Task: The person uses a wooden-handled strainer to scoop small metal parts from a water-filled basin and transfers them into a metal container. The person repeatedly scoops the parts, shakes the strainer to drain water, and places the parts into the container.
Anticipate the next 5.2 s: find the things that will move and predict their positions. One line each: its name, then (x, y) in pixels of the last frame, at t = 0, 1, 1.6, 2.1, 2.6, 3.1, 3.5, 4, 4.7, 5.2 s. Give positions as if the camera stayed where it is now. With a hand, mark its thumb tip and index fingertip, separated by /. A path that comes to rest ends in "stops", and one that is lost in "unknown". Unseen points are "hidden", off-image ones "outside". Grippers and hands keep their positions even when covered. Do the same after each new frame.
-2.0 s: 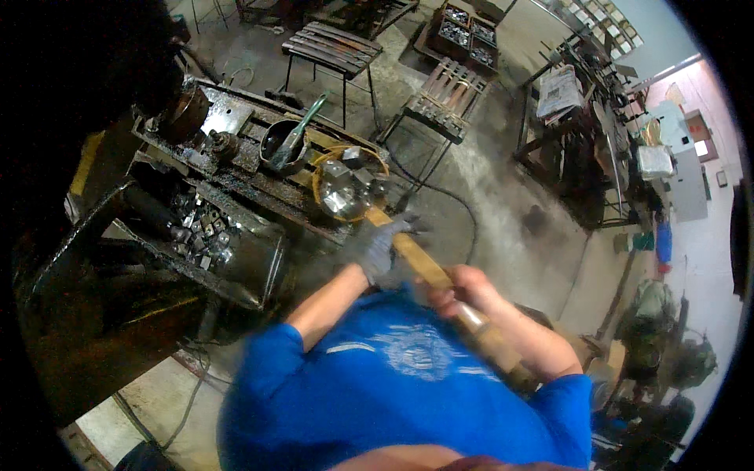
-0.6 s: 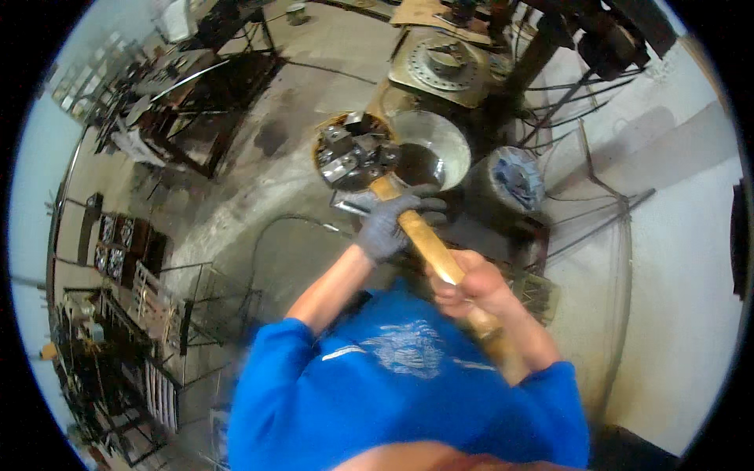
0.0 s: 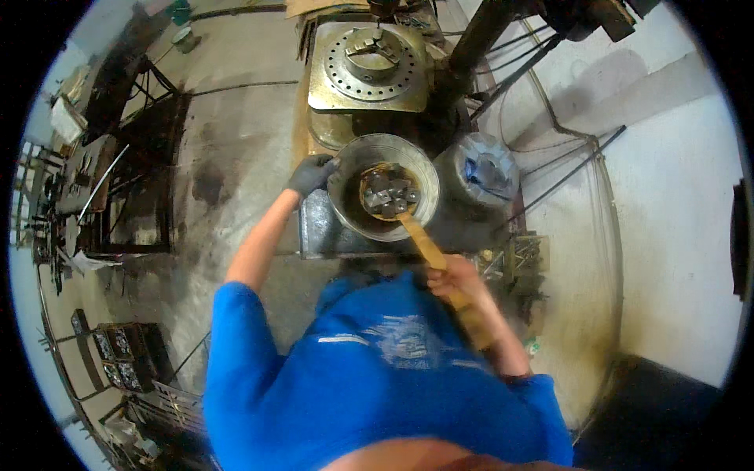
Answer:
wooden-handled wire strainer: (409, 223) (412, 237) (417, 238) (423, 249) (431, 237) (410, 238) (406, 234) (429, 225) (432, 231) (407, 243)
bunch of small metal blocks: (389, 193) (402, 201) (395, 208) (400, 214) (406, 208) (395, 207) (390, 205) (401, 203) (400, 211) (390, 212)
round metal bucket: (384, 187) (405, 202) (398, 206) (407, 205) (406, 202) (402, 195) (399, 196) (406, 197) (408, 199) (402, 201)
left hand: (339, 164)/(335, 165) (382, 159)/(379, 153) (369, 166)/(367, 158) (379, 164)/(379, 156) (372, 164)/(371, 156) (367, 158)/(366, 150) (366, 159)/(364, 153) (373, 165)/(369, 154) (379, 159)/(384, 146) (371, 161)/(371, 152)
right hand: (437, 269)/(428, 265) (449, 261)/(441, 268) (434, 257)/(434, 263) (427, 265)/(431, 270) (442, 259)/(442, 261) (424, 258)/(425, 261) (431, 258)/(424, 267) (453, 255)/(448, 253) (465, 239)/(456, 247) (439, 256)/(428, 262)

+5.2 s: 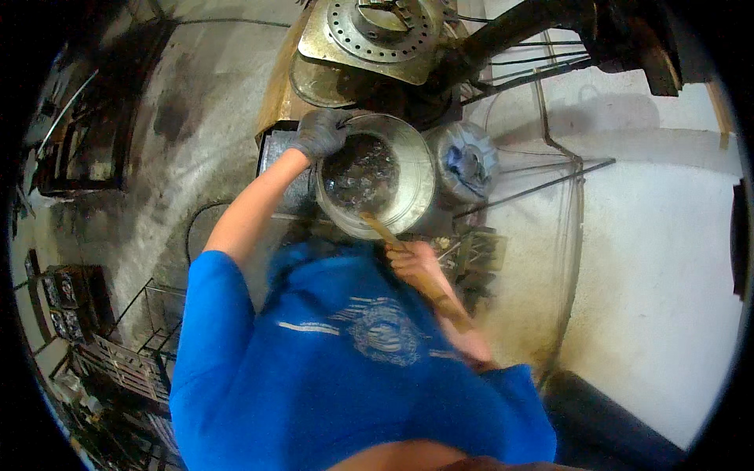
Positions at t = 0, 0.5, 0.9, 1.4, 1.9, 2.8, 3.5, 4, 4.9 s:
wooden-handled wire strainer: (372, 221) (379, 207) (383, 212) (387, 210) (378, 196) (370, 196) (372, 204) (385, 231) (388, 232)
bunch of small metal blocks: (359, 185) (363, 171) (362, 180) (362, 178) (363, 163) (351, 161) (363, 160) (373, 184) (377, 185)
round metal bucket: (375, 175) (369, 167) (373, 171) (376, 168) (367, 163) (364, 159) (365, 160) (364, 159) (360, 152)
left hand: (352, 125)/(354, 115) (337, 120)/(334, 114) (344, 126)/(342, 116) (343, 125)/(340, 117) (330, 123)/(330, 114) (332, 119)/(330, 112) (330, 119)/(330, 113) (333, 113)/(331, 107) (329, 112)/(326, 104)
right hand: (403, 242)/(391, 246) (406, 242)/(396, 241) (426, 227)/(407, 232) (417, 235)/(406, 234) (409, 225)/(399, 227) (407, 220)/(394, 221) (418, 264)/(394, 256) (440, 314)/(413, 299) (423, 303)/(409, 296)

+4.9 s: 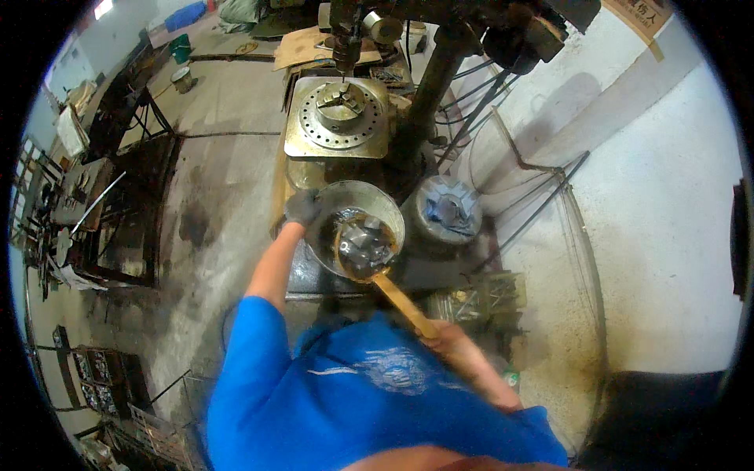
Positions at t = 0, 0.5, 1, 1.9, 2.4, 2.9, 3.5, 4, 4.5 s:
wooden-handled wire strainer: (383, 283) (381, 282) (381, 281) (382, 281) (382, 282) (382, 282) (383, 282) (377, 280) (374, 261)
bunch of small metal blocks: (364, 245) (360, 244) (361, 245) (363, 245) (362, 246) (363, 245) (364, 246) (355, 248) (351, 225)
left hand: (321, 200)/(318, 194) (319, 200)/(315, 196) (321, 200)/(317, 196) (322, 198)/(317, 193) (322, 199)/(318, 193) (323, 199)/(318, 194) (323, 199)/(318, 194) (325, 196)/(321, 192) (338, 276)/(347, 268)
right hand: (428, 337)/(416, 335) (438, 325)/(418, 332) (444, 327)/(422, 334) (444, 326)/(422, 333) (449, 327)/(421, 331) (444, 325)/(423, 334) (440, 332)/(426, 327) (433, 320)/(415, 319) (460, 310)/(426, 308)

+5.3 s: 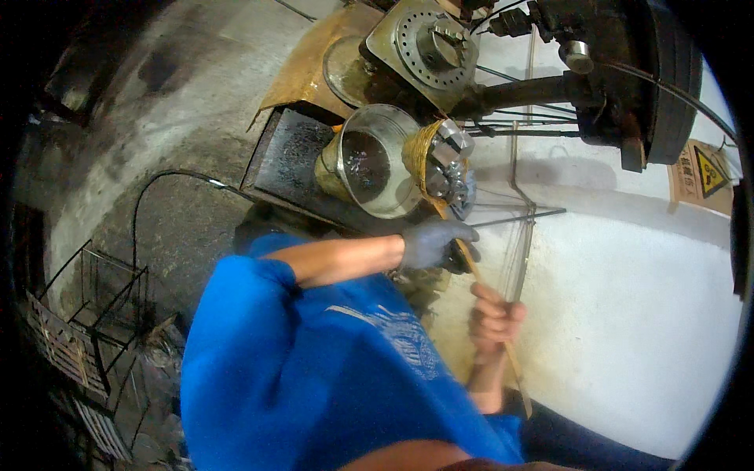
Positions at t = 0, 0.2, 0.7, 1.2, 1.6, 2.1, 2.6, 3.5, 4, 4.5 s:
wooden-handled wire strainer: (441, 210) (443, 209) (455, 208) (436, 208) (429, 214) (449, 210) (318, 180) hidden hidden hidden
bunch of small metal blocks: (447, 162) (449, 161) (468, 153) (447, 163) (440, 171) (448, 172) (224, 169) hidden hidden hidden
left hand: (473, 233)/(478, 242) (474, 231)/(479, 240) (490, 237)/(493, 244) (474, 236)/(476, 246) (464, 237)/(467, 245) (482, 222)/(487, 225) (374, 165)/(394, 164) (43, 314)/(43, 306) (96, 330)/(100, 319) (91, 277)/(97, 274)
right hand: (518, 309)/(495, 297) (522, 309)/(487, 291) (539, 317)/(505, 298) (525, 308)/(488, 290) (516, 303)/(478, 287) (540, 301)/(504, 290) (481, 266)/(416, 260) unknown

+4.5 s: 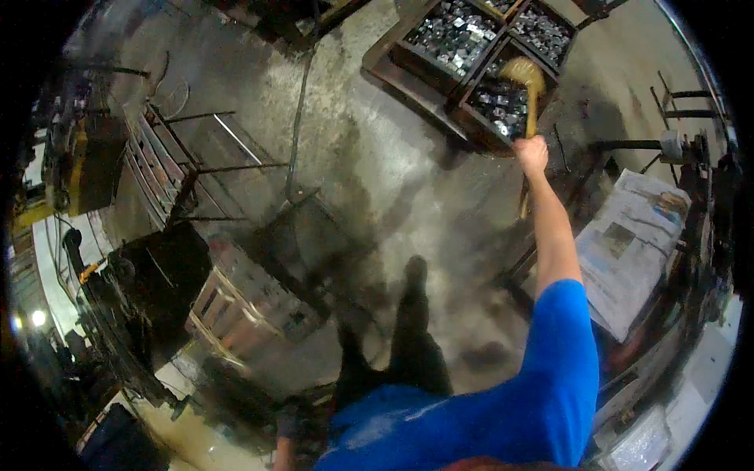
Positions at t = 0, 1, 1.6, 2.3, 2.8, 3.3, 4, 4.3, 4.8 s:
wooden-handled wire strainer: (533, 100) (279, 384) (271, 347) (269, 350) (233, 456) outside outside outside outside
left hand: (301, 409)/(303, 403) (298, 408)/(297, 405) (282, 357)/(281, 355) (285, 363)/(286, 358) (276, 465)/(275, 464) outside outside stops
right hand: (520, 143)/(528, 145) (298, 392)/(302, 396) (270, 347)/(272, 346) (268, 350)/(272, 349) (237, 453)/(238, 450) outside outside outside outside

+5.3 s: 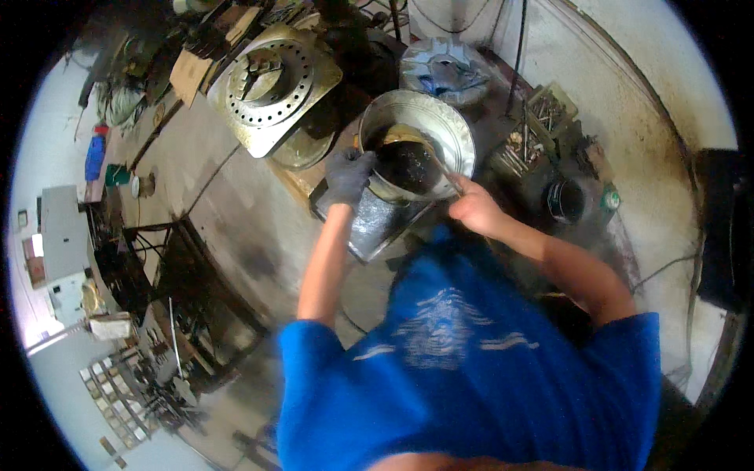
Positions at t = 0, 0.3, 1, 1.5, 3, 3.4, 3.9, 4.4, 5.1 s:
wooden-handled wire strainer: (435, 160) (425, 156) (415, 158) (420, 167) (428, 174) (430, 181) (420, 178) (421, 182) (412, 183)
round metal bucket: (415, 147) (419, 144) (404, 150) (404, 146) (378, 157) stops
single small metal block: hidden hidden hidden hidden (381, 165) (385, 172) (382, 177) (378, 181) (367, 182)
left hand: (370, 156)/(367, 161) (378, 150)/(373, 153) (355, 161)/(353, 165) (356, 155)/(352, 162) (331, 152)/(327, 154) (338, 155)/(330, 148) (310, 241)/(311, 240) (313, 259)/(315, 256) (312, 254)/(315, 251)
right hand: (456, 208)/(449, 187) (454, 217)/(448, 177) (479, 181)/(452, 158) (453, 195)/(461, 194) (488, 182)/(461, 194) (474, 182)/(451, 195) (429, 169)/(432, 178) (463, 165)/(443, 193) (486, 175)/(459, 198)

